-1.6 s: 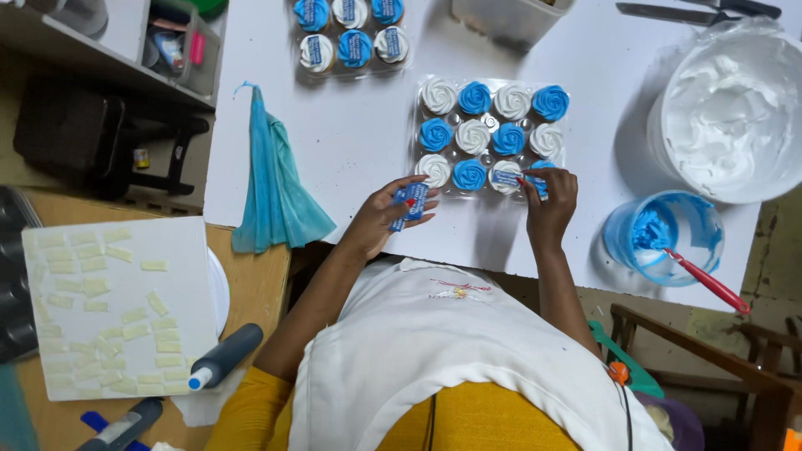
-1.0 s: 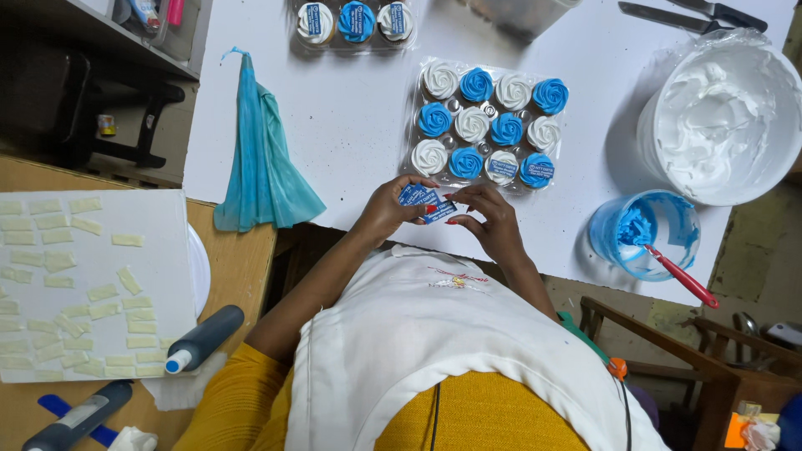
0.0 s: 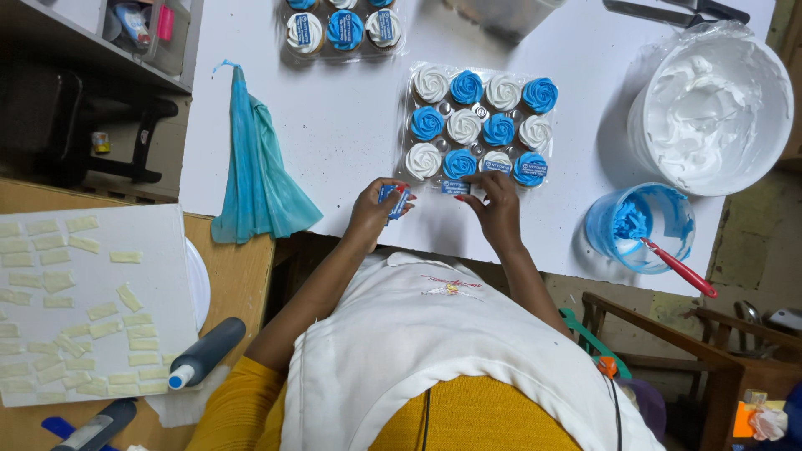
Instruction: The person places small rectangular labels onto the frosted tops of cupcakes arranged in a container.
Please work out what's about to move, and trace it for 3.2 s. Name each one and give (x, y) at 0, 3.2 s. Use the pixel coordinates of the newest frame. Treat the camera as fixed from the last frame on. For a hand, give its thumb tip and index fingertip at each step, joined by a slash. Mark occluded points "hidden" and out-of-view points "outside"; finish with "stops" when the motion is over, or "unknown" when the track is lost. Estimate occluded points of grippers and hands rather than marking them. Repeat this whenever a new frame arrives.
stack of blue printed labels: (393, 199) (366, 178)
small blue printed label: (455, 187) (450, 169)
left hand: (401, 193)/(404, 183) (371, 182)/(374, 163)
right hand: (461, 195)/(463, 180) (512, 206)/(508, 198)

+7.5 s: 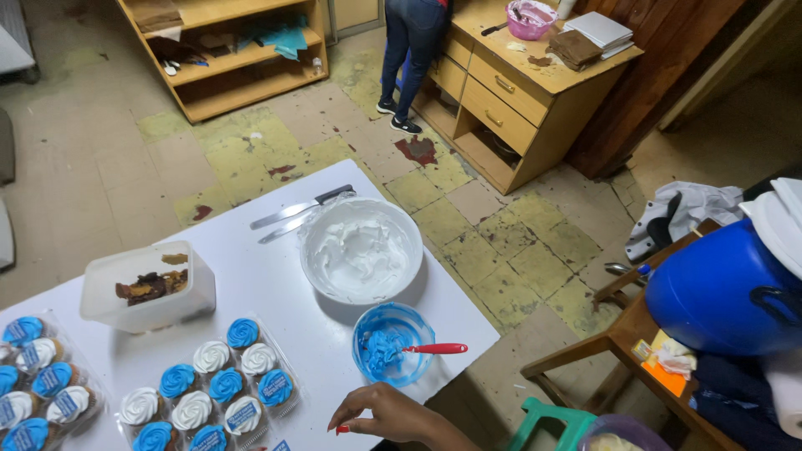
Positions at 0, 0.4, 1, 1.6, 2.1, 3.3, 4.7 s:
stack of blue printed labels: hidden (239, 442) (244, 431) outside outside outside outside
small blue printed label: hidden (275, 429) (271, 427) outside outside (272, 366) (253, 340)
right hand: (344, 430)/(331, 428) (292, 427)/(273, 401) (265, 423)/(252, 410) (244, 403)/(232, 379) outside (273, 375)/(279, 359) (258, 343)/(254, 330)

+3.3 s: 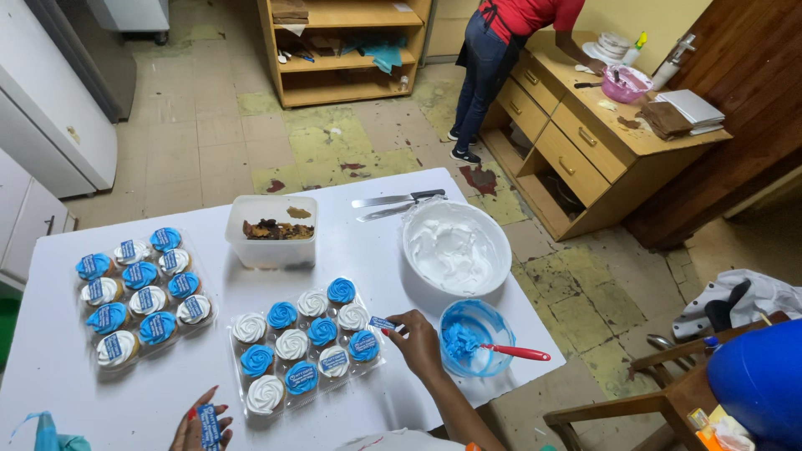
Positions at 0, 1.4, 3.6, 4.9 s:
stack of blue printed labels: (209, 427) outside outside outside
small blue printed label: (382, 323) (350, 297) (387, 330) (336, 317)
left hand: (196, 403)/(212, 389) outside outside outside
right hand: (383, 330)/(388, 319) (359, 303)/(359, 291) (388, 340)/(391, 332) (349, 318)/(345, 310)

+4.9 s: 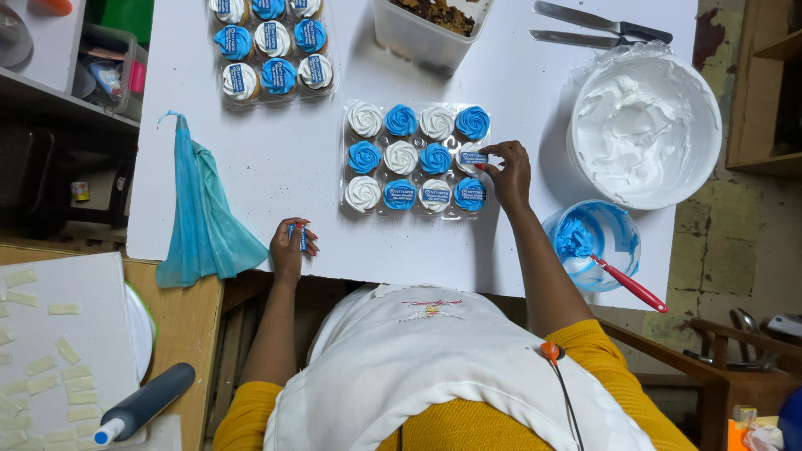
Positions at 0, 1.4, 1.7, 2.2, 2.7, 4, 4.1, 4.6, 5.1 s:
stack of blue printed labels: (299, 236) (372, 221) (372, 226) (356, 227) (359, 229) (356, 227) (358, 228) (359, 236) (351, 229)
small blue printed label: hidden hidden hidden (374, 213) (388, 214) (429, 163) stops
small blue printed label: hidden hidden hidden hidden hidden hidden hidden (377, 237) (391, 197)
left hand: (299, 228)/(304, 222) (382, 225)/(384, 210) (385, 230)/(383, 218) (373, 217)/(361, 212) (372, 218)/(366, 213) (362, 232)/(360, 198) (364, 230)/(360, 200) (375, 241)/(372, 226) (345, 221)/(354, 213)
right hand: (482, 162)/(483, 152) (397, 213)/(396, 198) (389, 215)/(386, 204) (381, 227)/(378, 206) (398, 218)/(390, 203) (405, 180)/(407, 169) (380, 208)/(378, 192) (385, 239)/(371, 224) (399, 202)/(392, 190)

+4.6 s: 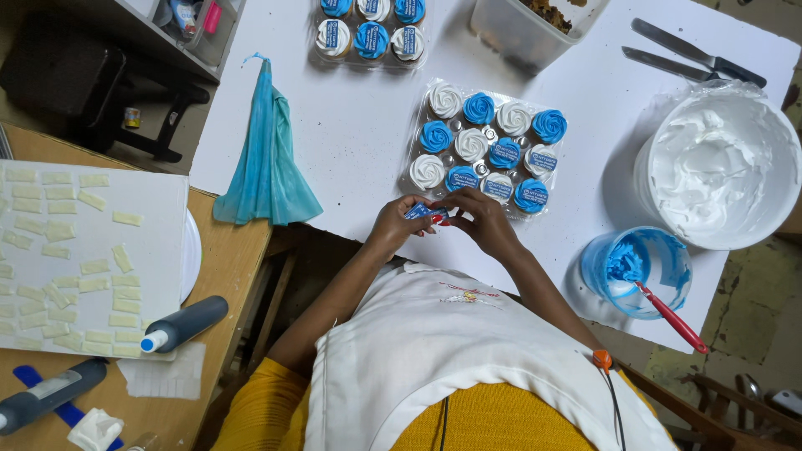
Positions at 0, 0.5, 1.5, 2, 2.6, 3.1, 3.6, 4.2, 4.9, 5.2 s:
stack of blue printed labels: (417, 212) (410, 204) (405, 200) (411, 200) (408, 211) (404, 203) (397, 200) (391, 202) hidden hidden
small blue printed label: (437, 217) (458, 181) (471, 144) stops
small blue printed label: hidden hidden hidden (426, 212) (432, 210) (423, 202) (428, 179) (428, 171) stops
small blue printed label: hidden hidden hidden hidden hidden hidden hidden hidden (411, 205) (431, 193)
left hand: (432, 220)/(432, 205) (407, 195)/(416, 189) (398, 200)/(405, 177) (418, 212)/(418, 185) (423, 213)/(420, 200) (413, 203)/(410, 197) (405, 195)/(402, 192) (392, 195)/(394, 187) (412, 213)/(417, 172) (420, 203)/(430, 182)
right hand: (447, 219)/(438, 201) (464, 187)/(462, 174) (477, 153)/(478, 143) (432, 213)/(427, 199) (437, 210)/(436, 207) (431, 211)/(430, 196) (440, 190)/(438, 174) (439, 182)/(435, 163) (426, 212)/(423, 198) (444, 202)/(443, 188)

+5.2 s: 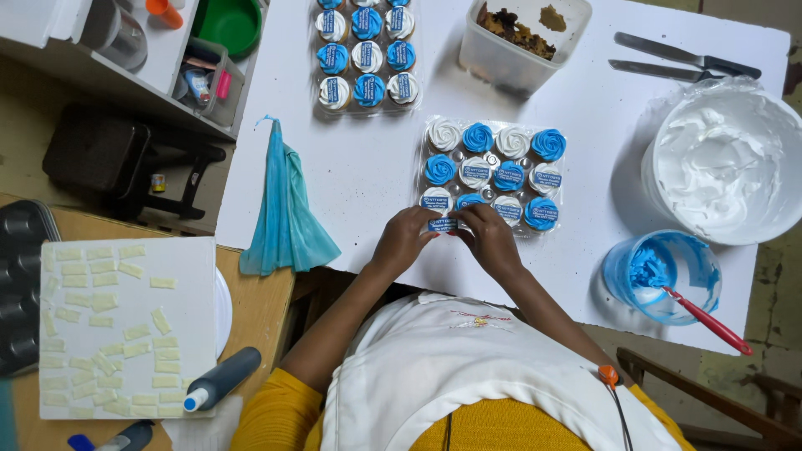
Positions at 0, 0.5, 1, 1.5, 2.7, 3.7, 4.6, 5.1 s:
small blue printed label: (442, 224) (455, 191) (440, 169) stops
left hand: (434, 235)/(440, 214) (447, 197)/(451, 182) (431, 172)/(436, 159) (424, 172)/(428, 162) (509, 257)/(524, 229) (440, 277)/(436, 288) (137, 315)/(120, 300) (112, 272)/(125, 256)
right hand: (457, 231)/(453, 218) (484, 221)/(488, 191) (519, 249)/(531, 223) (523, 251)/(531, 230) (533, 261)/(530, 249) (502, 256)/(496, 247) (480, 238)/(464, 231) (482, 219)/(464, 214)

